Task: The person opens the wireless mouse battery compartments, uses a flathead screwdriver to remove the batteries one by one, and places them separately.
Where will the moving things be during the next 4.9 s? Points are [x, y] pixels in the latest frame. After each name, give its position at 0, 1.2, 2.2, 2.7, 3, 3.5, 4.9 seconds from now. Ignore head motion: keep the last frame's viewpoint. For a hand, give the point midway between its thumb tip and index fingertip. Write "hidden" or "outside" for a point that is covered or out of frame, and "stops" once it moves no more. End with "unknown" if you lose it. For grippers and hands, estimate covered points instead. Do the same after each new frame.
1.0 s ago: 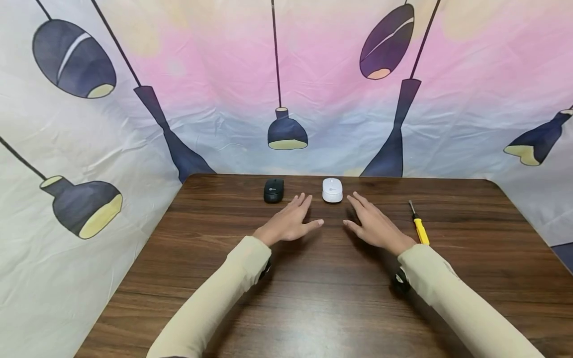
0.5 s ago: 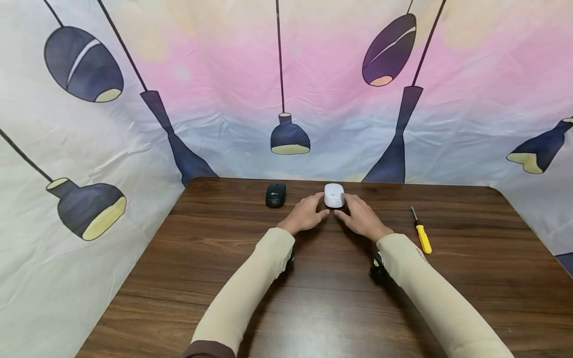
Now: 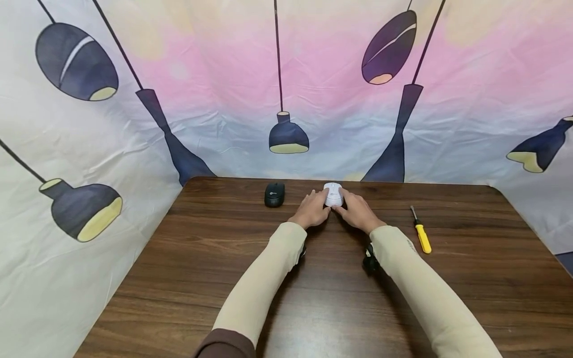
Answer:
white wireless mouse: [333, 195] [331, 205] [331, 217] [331, 221] [330, 222] [329, 221] [326, 220]
left hand: [323, 198] [321, 211] [321, 222] [321, 224] [320, 223] [321, 222] [315, 209]
right hand: [330, 197] [327, 209] [327, 221] [327, 222] [327, 223] [326, 222] [324, 207]

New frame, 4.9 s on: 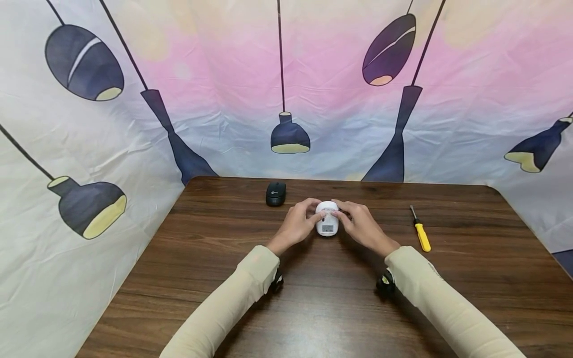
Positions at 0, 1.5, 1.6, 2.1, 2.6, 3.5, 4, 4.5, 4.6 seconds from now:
left hand: [316, 208] [314, 207] [314, 207] [314, 207] [316, 216] [314, 219] [314, 222] stops

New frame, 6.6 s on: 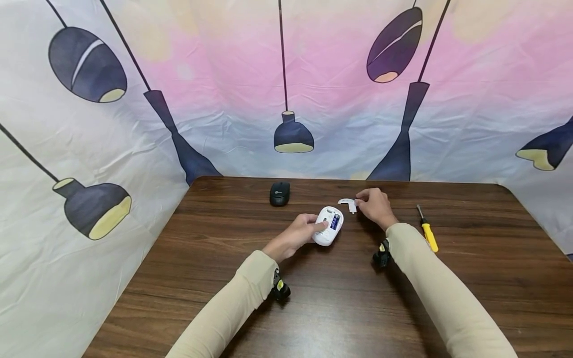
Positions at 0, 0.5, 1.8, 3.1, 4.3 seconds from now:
yellow-handled screwdriver: [427, 229] hidden [426, 228] [413, 209] [374, 200]
right hand: [350, 198] [366, 190] [421, 236] [416, 217] [374, 197]

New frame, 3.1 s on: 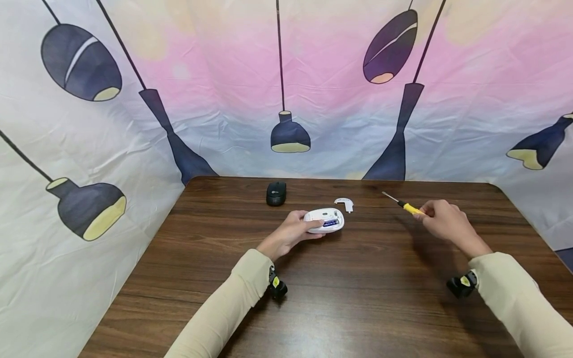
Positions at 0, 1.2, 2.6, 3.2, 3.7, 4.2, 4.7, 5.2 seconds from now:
yellow-handled screwdriver: [408, 208] [370, 199] [356, 210] [356, 211] [365, 211] [368, 214] [370, 220] [371, 224]
right hand: [411, 216] [371, 196] [350, 210] [351, 213] [367, 211] [374, 214] [374, 220] [376, 225]

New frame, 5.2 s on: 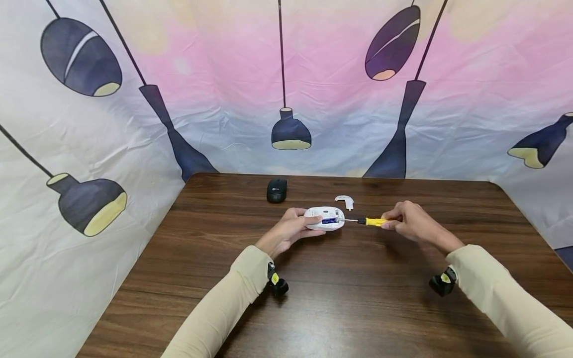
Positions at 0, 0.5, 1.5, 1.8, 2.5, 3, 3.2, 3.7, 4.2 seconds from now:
yellow-handled screwdriver: [372, 222] [370, 225] [370, 226] [374, 221] [399, 210] [409, 214] [413, 218] [412, 224] [412, 224]
right hand: [377, 223] [374, 227] [373, 229] [379, 226] [403, 222] [410, 229] [411, 233] [411, 240] [411, 241]

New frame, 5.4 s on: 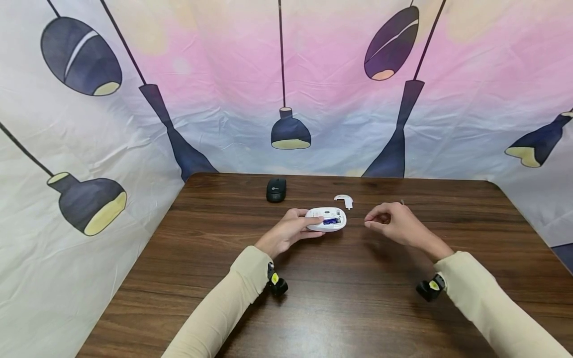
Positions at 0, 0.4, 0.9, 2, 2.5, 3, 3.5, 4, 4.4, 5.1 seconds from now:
right hand: [360, 224] [341, 219] [333, 220] stops

